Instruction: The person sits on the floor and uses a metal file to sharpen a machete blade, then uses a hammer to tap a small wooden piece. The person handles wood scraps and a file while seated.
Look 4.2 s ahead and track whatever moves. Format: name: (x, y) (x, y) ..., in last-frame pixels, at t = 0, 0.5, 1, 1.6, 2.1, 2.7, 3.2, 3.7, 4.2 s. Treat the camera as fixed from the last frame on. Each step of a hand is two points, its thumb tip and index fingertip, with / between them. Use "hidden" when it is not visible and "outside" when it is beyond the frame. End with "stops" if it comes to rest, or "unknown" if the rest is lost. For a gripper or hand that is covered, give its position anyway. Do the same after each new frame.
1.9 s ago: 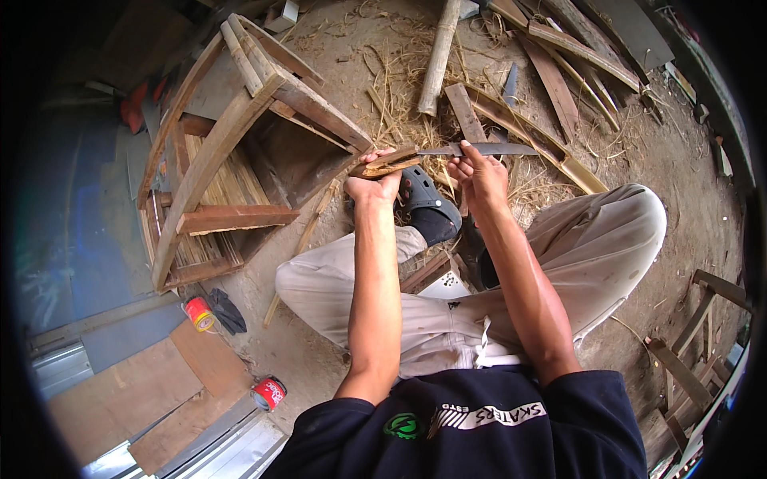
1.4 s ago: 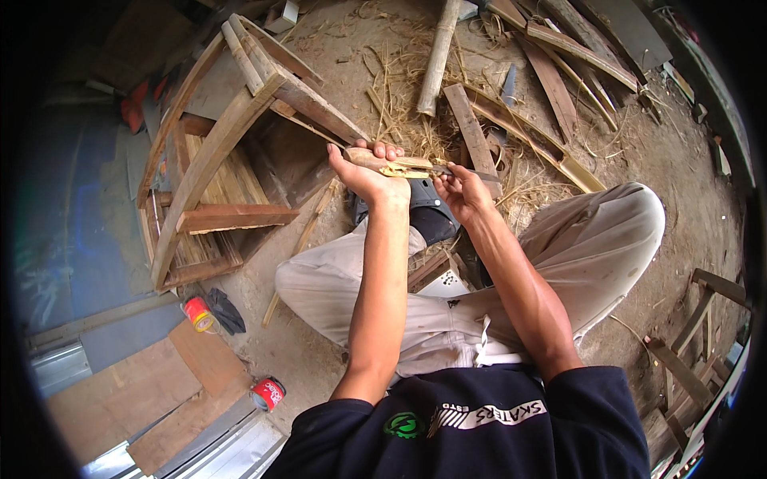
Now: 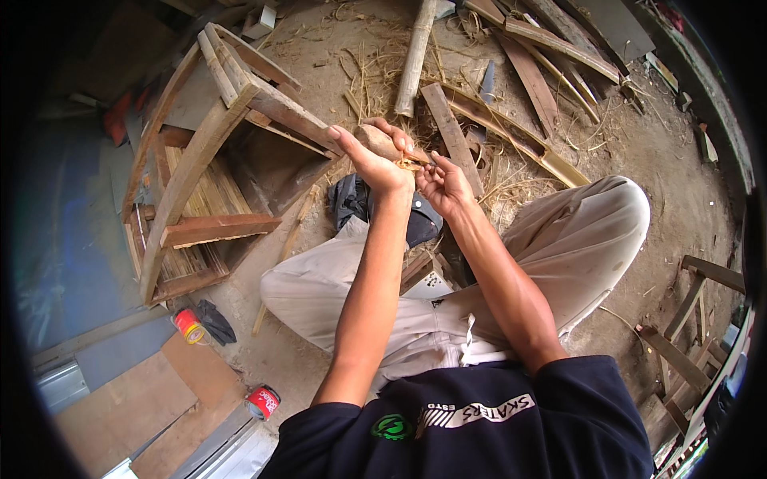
dark steel machete blade: (431, 168) (441, 160) (478, 132) (478, 147) (483, 141) (456, 136) (411, 141) hidden hidden
split wooden machete handle: (383, 146) (396, 136) (343, 149) (322, 185) (322, 188) (310, 174) (324, 120) (419, 112) (433, 119)
left hand: (321, 134)/(383, 131) (347, 136)/(402, 131) (291, 158)/(328, 146) (284, 178)/(290, 195) (285, 179)/(291, 198) (257, 183)/(297, 171) (267, 134)/(330, 114) (437, 119)/(449, 126) (467, 123)/(459, 132)
right hand: (435, 153)/(431, 161) (444, 150)/(441, 158) (445, 126)/(439, 141) (414, 141)/(397, 172) (411, 141)/(392, 166) (435, 127)/(426, 147) (423, 135)/(427, 148) (451, 129)/(439, 124) (452, 139)/(446, 132)

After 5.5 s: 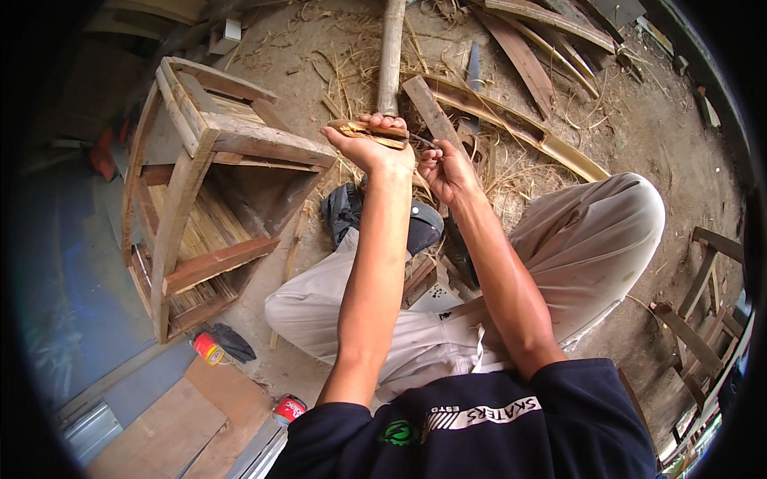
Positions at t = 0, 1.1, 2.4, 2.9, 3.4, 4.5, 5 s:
dark steel machete blade: (427, 144) (424, 156) (439, 181) hidden hidden hidden hidden
split wooden machete handle: (372, 133) (379, 127) (409, 130) (413, 119) (439, 102) (438, 111) (431, 99)
claw hammer with wooden handle: hidden hidden hidden hidden hidden (439, 194) (467, 192)
left hand: (320, 131)/(363, 121) (344, 132)/(395, 125) (420, 152)/(436, 137) (430, 136)/(440, 131) (462, 124)/(463, 123) (458, 130)/(459, 128) (455, 120)/(459, 120)
right hand: (435, 139)/(436, 147) (426, 150)/(423, 154) (436, 197)/(444, 197) (429, 193)/(444, 189) (416, 183)/(438, 179) (438, 202)/(444, 200) (481, 229)/(490, 246)

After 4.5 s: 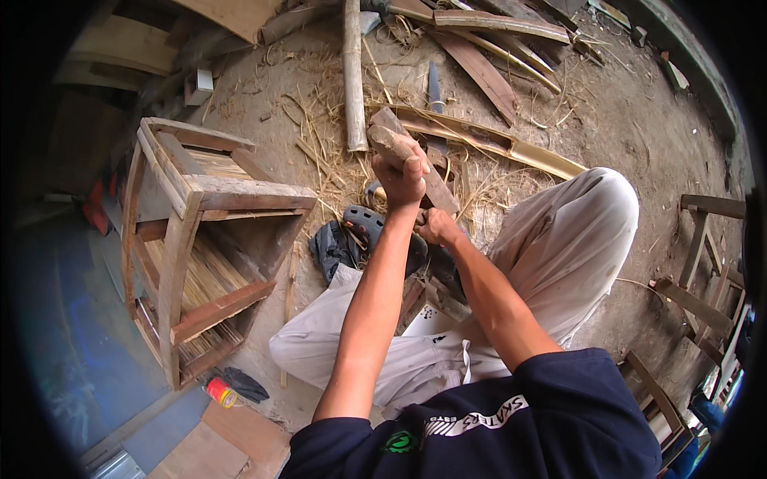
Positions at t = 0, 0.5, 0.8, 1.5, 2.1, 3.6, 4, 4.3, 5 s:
dark steel machete blade: hidden hidden hidden hidden (407, 179) hidden hidden hidden (383, 185)
split wooden machete handle: (393, 147) (387, 137) (417, 134) (404, 130) (447, 131) (434, 139) (406, 135) (325, 150) (321, 177)
claw hammer with wooden handle: (419, 218) (441, 214) (530, 136) (451, 137) (514, 120) (484, 120) (508, 107) (471, 159) (459, 182)
left hand: (412, 164)/(418, 158) (409, 154)/(418, 150) (441, 145)/(429, 157) (428, 134)/(421, 151) (471, 141)/(452, 154) (455, 146)/(443, 161) (426, 137)/(428, 153) (316, 144)/(344, 147) (297, 179)/(337, 173)
right hand: (419, 226)/(425, 223) (457, 248)/(470, 262) (537, 209)/(524, 229) (495, 199)/(511, 231) (526, 229)/(533, 246) (518, 195)/(522, 232) (528, 187)/(520, 224) (481, 201)/(482, 229) (463, 216)/(470, 238)

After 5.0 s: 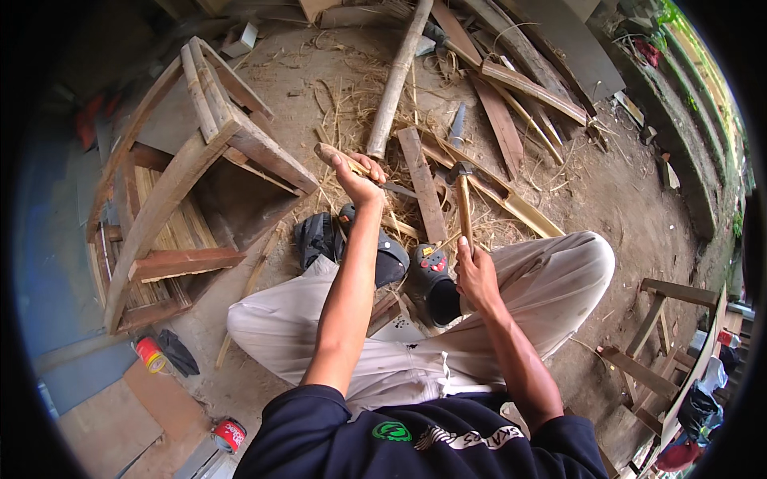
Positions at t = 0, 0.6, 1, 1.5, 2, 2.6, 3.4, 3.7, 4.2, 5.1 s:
dark steel machete blade: (401, 190) (382, 208) (365, 252) (348, 262) (320, 302) (298, 332) (297, 342) (301, 344) (308, 334) (313, 315)
split wooden machete handle: (348, 163) (277, 217) (279, 256) (252, 270) (231, 303) (187, 356) (185, 355) (190, 355) (191, 350) (277, 292)
claw hammer with wooden handle: (464, 211) (453, 248) (437, 274) (401, 328) hidden hidden hidden hidden hidden hidden
left hand: (326, 156)/(362, 165) (245, 227)/(295, 216) (247, 255)/(290, 251) (221, 277)/(246, 261) (200, 303)/(217, 295) (170, 365)/(190, 337) (170, 363)/(199, 334) (176, 363)/(206, 334) (172, 356)/(188, 330) (255, 283)/(276, 275)
right hand: (462, 239)/(461, 262) (457, 258)/(471, 258) (382, 252)/(375, 235) (380, 272)/(394, 266) (357, 314)/(364, 302) (330, 344)/(339, 334) (324, 355)/(332, 345) (328, 358)/(338, 349) (330, 348)/(351, 343) (316, 319)/(350, 346)

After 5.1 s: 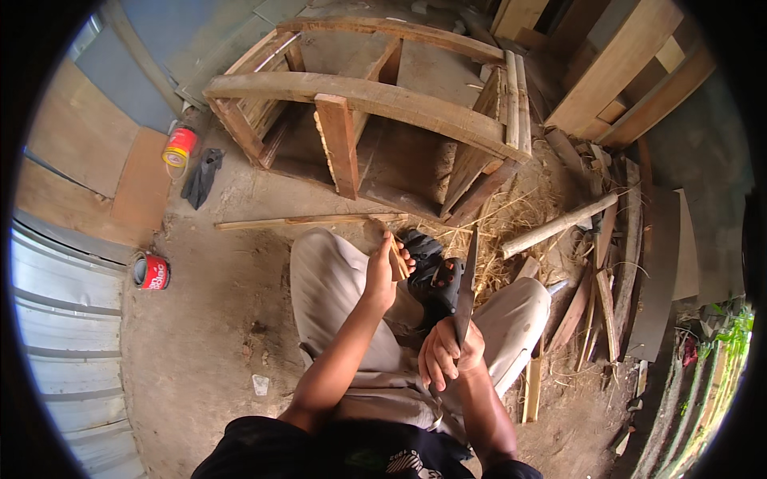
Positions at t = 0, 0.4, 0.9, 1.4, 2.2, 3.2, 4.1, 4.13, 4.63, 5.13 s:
dark steel machete blade: (463, 311) (471, 323) (462, 306) (437, 312) (444, 238) (410, 131) stops
split wooden machete handle: (397, 259) (401, 271) (400, 255) (423, 258) stops
claw hammer with wooden handle: hidden hidden hidden hidden hidden (518, 143) (514, 113) (525, 103) (517, 101) (524, 105)
left hand: (387, 233)/(400, 247) (401, 252)/(403, 267) (414, 262)/(402, 273) (440, 287)/(443, 296) (453, 220)/(450, 226) (435, 129)/(412, 134) stops
right hand: (467, 316)/(457, 352) (466, 341)/(463, 359) (467, 316)/(455, 344) (449, 300)/(429, 316) (462, 354)/(458, 358) (511, 165)/(515, 162) (512, 132)/(513, 129) (511, 133)/(512, 130) (508, 133)/(509, 134) (508, 136)/(509, 136)

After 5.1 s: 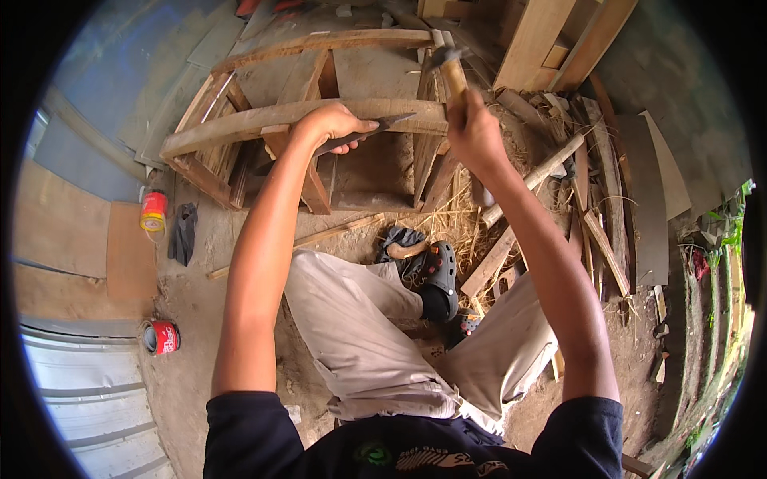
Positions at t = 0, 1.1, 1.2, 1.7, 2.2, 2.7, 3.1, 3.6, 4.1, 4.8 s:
dark steel machete blade: (354, 135) (410, 243) (410, 243) (362, 146) (350, 120) (346, 120) (347, 118) stops
claw hammer with wooden handle: (454, 79) (481, 184) (481, 185) (469, 149) (441, 92) (434, 107) (440, 80) (435, 94) (411, 104) (424, 88)
left hand: (377, 125)/(357, 138) (403, 245)/(402, 245) (403, 245)/(402, 245) (367, 152)/(346, 151) (358, 123)/(336, 122) (350, 125)/(329, 123) (349, 123)/(328, 121) stops
right hand: (448, 113)/(451, 112) (440, 234)/(459, 187) (439, 236)/(458, 187) (464, 175)/(471, 172) (442, 119)/(448, 119) (433, 118)/(439, 122) (435, 106)/(442, 109) (427, 110)/(434, 123) (426, 96)/(430, 104) (418, 104)/(424, 117)

